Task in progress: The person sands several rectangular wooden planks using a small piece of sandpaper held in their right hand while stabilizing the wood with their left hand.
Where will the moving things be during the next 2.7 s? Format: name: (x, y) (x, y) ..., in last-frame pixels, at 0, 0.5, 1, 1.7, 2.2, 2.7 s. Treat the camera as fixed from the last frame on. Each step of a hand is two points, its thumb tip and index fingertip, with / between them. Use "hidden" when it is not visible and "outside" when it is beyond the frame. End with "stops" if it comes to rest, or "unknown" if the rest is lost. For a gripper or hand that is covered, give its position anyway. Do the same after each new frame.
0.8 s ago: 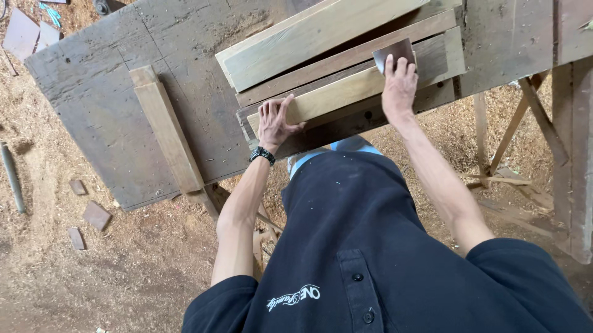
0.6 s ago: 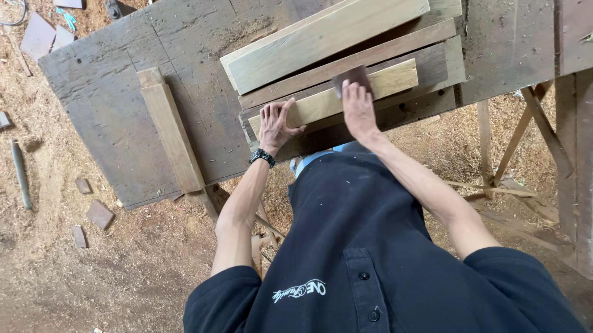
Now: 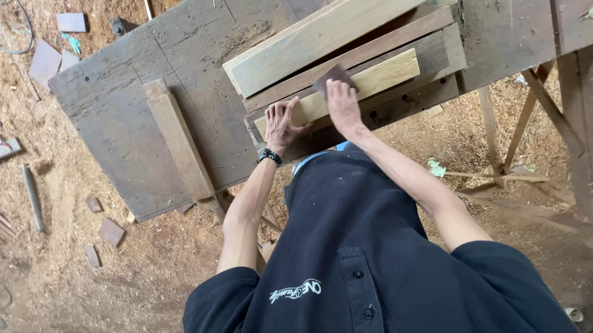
small brown sandpaper piece: (335, 80) (376, 66) (394, 56) (357, 72) (387, 66) (420, 57)
left hand: (310, 127)/(295, 97) (330, 119)/(316, 88) (326, 113)/(316, 80) (325, 112)/(312, 77) (326, 114)/(312, 80) (324, 117)/(312, 84)
right hand: (339, 95)/(336, 78) (373, 76)/(375, 65) (389, 72)/(397, 53) (357, 88)/(362, 68) (387, 85)/(392, 62) (413, 79)/(422, 55)

